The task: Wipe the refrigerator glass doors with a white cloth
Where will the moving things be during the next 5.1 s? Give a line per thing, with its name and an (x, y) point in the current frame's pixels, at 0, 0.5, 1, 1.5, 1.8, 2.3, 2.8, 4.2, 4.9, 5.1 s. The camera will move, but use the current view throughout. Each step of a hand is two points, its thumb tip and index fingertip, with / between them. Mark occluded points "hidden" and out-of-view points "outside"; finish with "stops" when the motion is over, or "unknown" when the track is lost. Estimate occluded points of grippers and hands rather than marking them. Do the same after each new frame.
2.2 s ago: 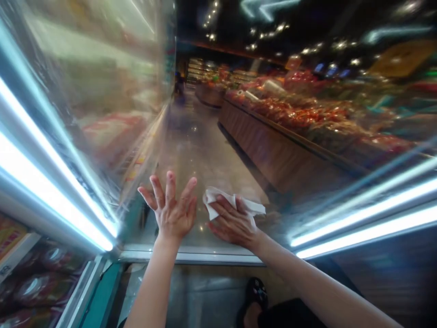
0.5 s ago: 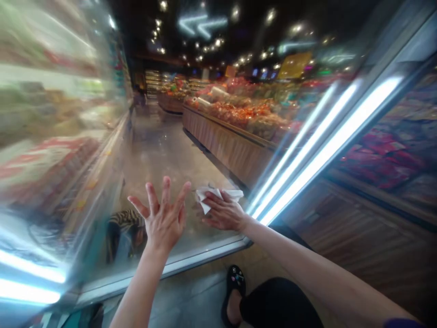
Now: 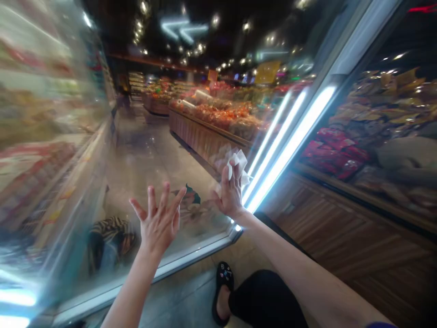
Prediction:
white cloth: (237, 169) (187, 193) (178, 166) (166, 201) (155, 202) (132, 190) (98, 223) (98, 211) (200, 196) (215, 185)
left hand: (175, 210)/(184, 192) (143, 209)/(141, 191) (117, 208)/(93, 190) (117, 208)/(102, 187) (98, 212)/(72, 191) (64, 227)/(24, 206) (31, 241)/outside (34, 241)/outside (135, 213)/(125, 194) (160, 215)/(160, 197)
right hand: (203, 200)/(205, 179) (178, 211)/(169, 199) (161, 206)/(149, 194) (164, 218)/(148, 209) (151, 223)/(137, 209) (119, 237)/(104, 218) (95, 252)/(65, 235) (98, 240)/(64, 220) (186, 215)/(179, 199) (197, 210)/(198, 188)

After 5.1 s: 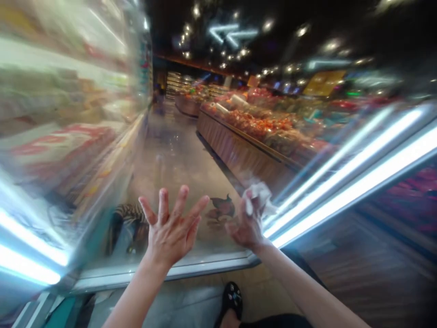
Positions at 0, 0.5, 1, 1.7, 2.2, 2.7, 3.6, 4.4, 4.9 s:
white cloth: (258, 199) (288, 201) (275, 199) (205, 198) (177, 179) (180, 153) (145, 171) (248, 173) (265, 188)
left hand: (194, 216)/(207, 200) (216, 223)/(233, 210) (211, 222)/(227, 208) (160, 213)/(160, 197) (121, 205)/(90, 184) (119, 204)/(87, 184) (89, 205)/(48, 186) (164, 200)/(162, 180) (184, 207)/(195, 191)
right hand: (228, 220)/(238, 198) (259, 217)/(284, 201) (244, 221)/(264, 203) (180, 224)/(166, 213) (172, 197)/(132, 215) (158, 180)/(115, 170) (128, 214)/(80, 184) (206, 205)/(215, 175) (248, 197)/(281, 173)

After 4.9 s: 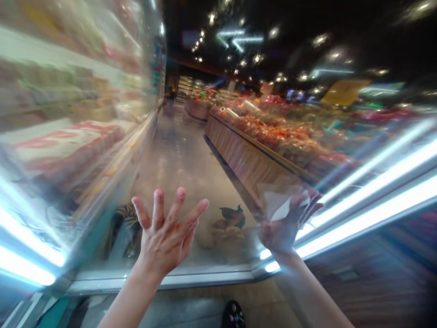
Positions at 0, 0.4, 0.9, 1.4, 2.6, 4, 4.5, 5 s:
white cloth: (288, 206) (269, 213) (214, 216) (153, 187) (258, 226) (231, 199) (148, 173) (128, 147)
left hand: (192, 218)/(208, 204) (182, 217)/(194, 202) (144, 210)/(130, 192) (111, 208)/(70, 185) (216, 224)/(239, 207) (167, 209)/(168, 187) (112, 200)/(77, 172) (104, 199)/(62, 170)
right hand: (266, 214)/(312, 191) (246, 220)/(286, 194) (182, 215)/(201, 190) (123, 202)/(120, 162) (241, 226)/(264, 210) (194, 205)/(213, 181) (117, 196)/(104, 154) (99, 178)/(72, 117)

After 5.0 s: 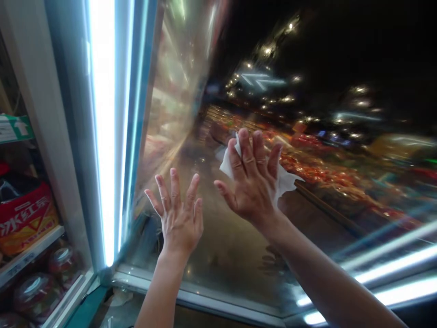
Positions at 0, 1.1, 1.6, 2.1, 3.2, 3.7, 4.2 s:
white cloth: (258, 171) (367, 257) (362, 276) (355, 275) (279, 212) (248, 200) (251, 204)
left hand: (196, 201)/(197, 175) (282, 254)/(327, 247) (272, 273)/(316, 272) (278, 258)/(330, 255) (224, 209)/(244, 185) (200, 204)/(208, 178) (196, 202)/(203, 176)
right hand: (212, 186)/(227, 147) (329, 256)/(381, 250) (326, 267)/(377, 267) (325, 266)/(370, 264) (241, 214)/(269, 194) (214, 202)/(225, 178) (217, 211)/(228, 186)

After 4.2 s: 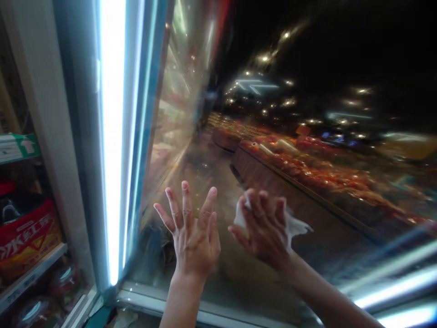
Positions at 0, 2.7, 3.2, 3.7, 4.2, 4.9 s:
white cloth: (269, 219) (327, 274) (262, 253) (228, 223) (230, 219) (341, 237)
right hand: (229, 226)/(242, 200) (294, 265)/(333, 255) (231, 253)/(243, 229) (202, 233)/(197, 205) (204, 236)/(196, 206) (291, 241)/(323, 219)

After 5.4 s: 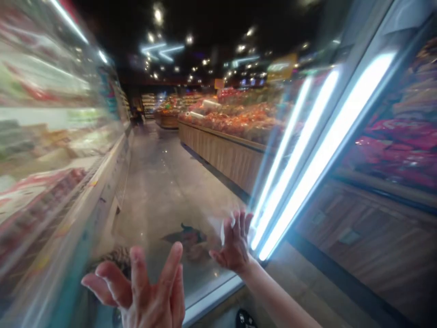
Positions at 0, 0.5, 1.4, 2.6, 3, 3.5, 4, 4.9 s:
white cloth: (234, 229) (259, 232) (135, 290) outside (140, 219) (229, 214) (261, 232) (163, 225)
right hand: (210, 241)/(230, 214) (240, 233)/(265, 211) (112, 306)/(100, 277) (48, 311)/outside (126, 268)/(120, 216) (209, 246)/(231, 209) (233, 236)/(268, 217) (146, 260)/(113, 216)

